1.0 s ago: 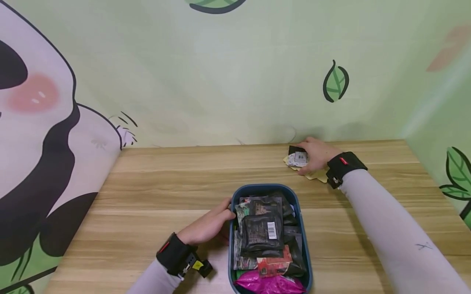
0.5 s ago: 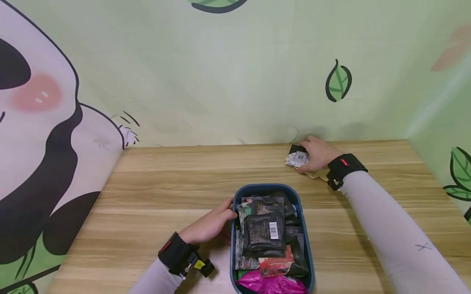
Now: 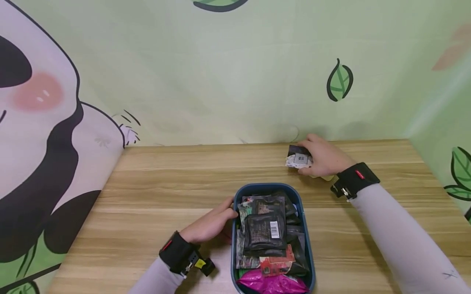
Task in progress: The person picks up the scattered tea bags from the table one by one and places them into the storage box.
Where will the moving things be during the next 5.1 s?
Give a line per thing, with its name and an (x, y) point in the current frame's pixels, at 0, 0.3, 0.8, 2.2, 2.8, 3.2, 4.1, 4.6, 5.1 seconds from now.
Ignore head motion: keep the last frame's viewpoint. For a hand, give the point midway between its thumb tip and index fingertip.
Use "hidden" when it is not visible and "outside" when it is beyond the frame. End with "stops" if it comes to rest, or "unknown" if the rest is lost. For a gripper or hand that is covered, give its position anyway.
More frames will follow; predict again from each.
black and white floral tea packet: (300, 158) (300, 168) (283, 193) (265, 217) stops
right hand: (291, 157) (289, 167) (272, 189) (283, 168) (296, 162) (299, 159) (300, 163) (298, 169) unknown

